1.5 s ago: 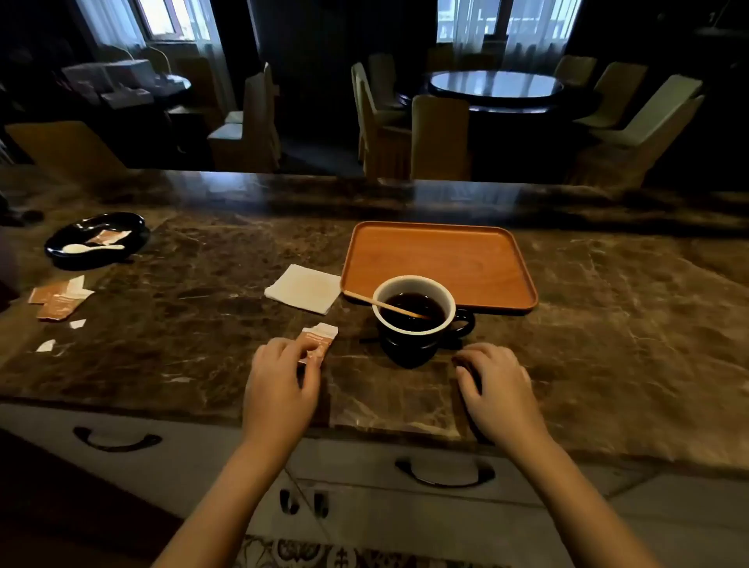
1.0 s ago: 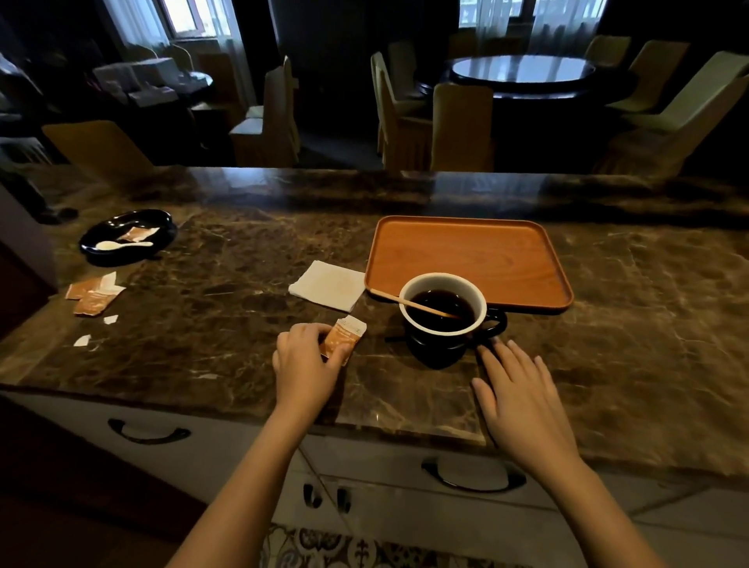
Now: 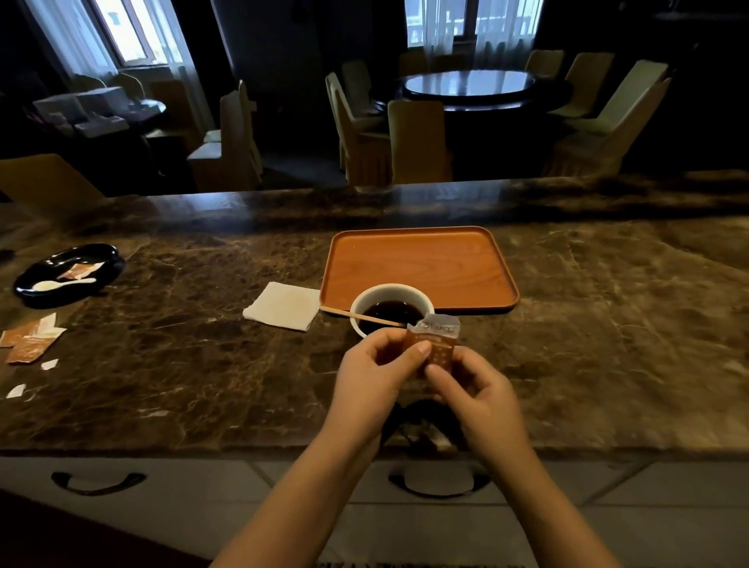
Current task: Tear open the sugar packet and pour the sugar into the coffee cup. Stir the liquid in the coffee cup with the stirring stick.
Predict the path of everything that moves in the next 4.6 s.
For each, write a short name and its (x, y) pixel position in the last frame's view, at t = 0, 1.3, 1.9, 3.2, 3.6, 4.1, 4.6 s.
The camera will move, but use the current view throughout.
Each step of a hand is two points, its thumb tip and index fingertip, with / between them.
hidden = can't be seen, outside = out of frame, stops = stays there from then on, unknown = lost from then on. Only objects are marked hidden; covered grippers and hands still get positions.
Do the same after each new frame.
orange and white sugar packet: (434, 341) (411, 255) (406, 256) (405, 253) (338, 307) (300, 391) (305, 391)
left hand: (426, 346)/(434, 338) (406, 266)/(402, 274) (399, 269)/(394, 277) (396, 236)/(397, 225) (331, 284)/(343, 278) (301, 370)/(303, 367) (347, 298)/(354, 306)
right hand: (429, 365)/(420, 349) (418, 261)/(419, 274) (412, 262)/(413, 275) (417, 256)/(413, 261) (451, 296)/(442, 294) (434, 369)/(456, 328) (433, 370)/(455, 328)

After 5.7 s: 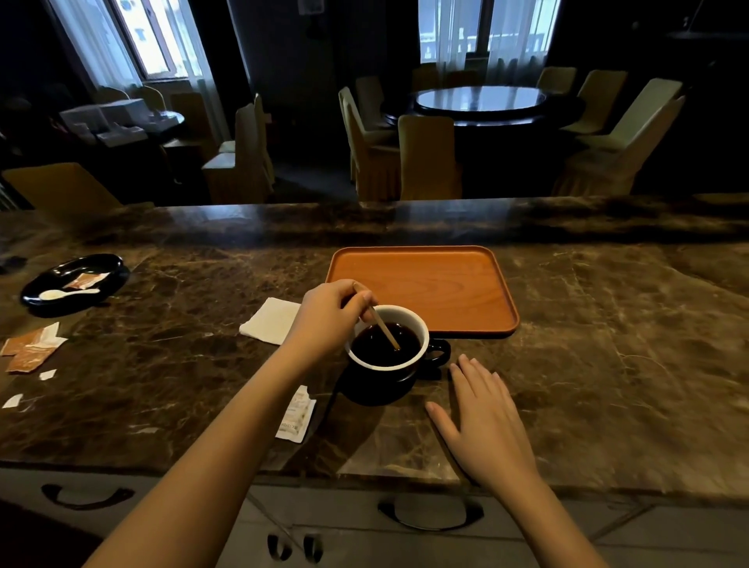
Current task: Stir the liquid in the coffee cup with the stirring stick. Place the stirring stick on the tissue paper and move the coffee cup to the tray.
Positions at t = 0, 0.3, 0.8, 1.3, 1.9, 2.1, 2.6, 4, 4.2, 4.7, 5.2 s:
wooden stirring stick: (382, 326) (368, 316) (376, 331) (358, 317) (375, 319) (365, 312) (355, 335) (351, 310) (332, 320) (310, 330) (254, 352)
left hand: (371, 288)/(380, 300) (357, 280)/(365, 288) (363, 290)/(373, 304) (347, 286)/(352, 295) (366, 287)/(373, 297) (356, 282)/(363, 290) (344, 299)/(350, 310) (338, 292)/(339, 281) (317, 298)/(323, 289) (281, 339)/(284, 336) (240, 363)/(240, 361)

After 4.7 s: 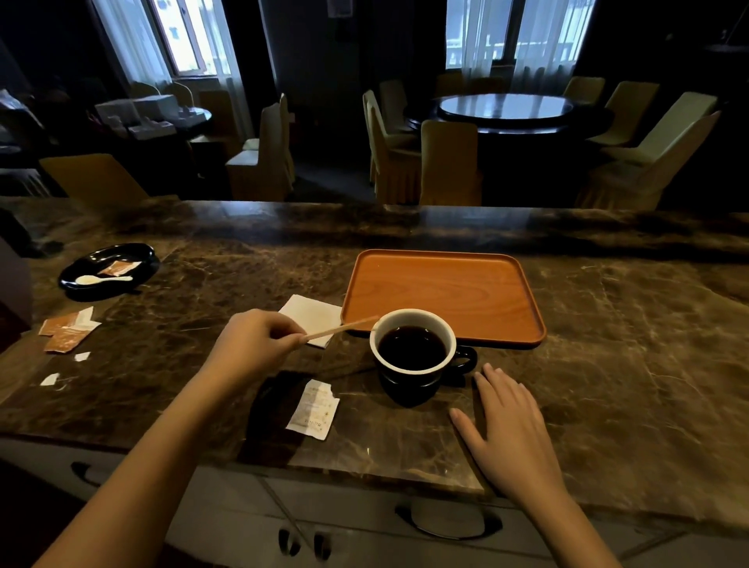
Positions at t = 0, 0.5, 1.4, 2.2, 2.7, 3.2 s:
wooden stirring stick: (337, 329) (279, 347) (277, 358) stops
black coffee cup with white interior: (413, 351) (413, 351) (413, 351) (428, 339) (442, 282) (432, 279)
left hand: (307, 336)/(311, 333) (264, 358)/(264, 355) (393, 400)/(369, 351) (397, 398)/(380, 356) (402, 404)/(379, 357) (403, 403)/(380, 356)
right hand: (450, 404)/(474, 364) (449, 406)/(473, 365) (465, 367)/(467, 337) (472, 331)/(476, 359) (481, 278)/(481, 301) (467, 272)/(468, 296)

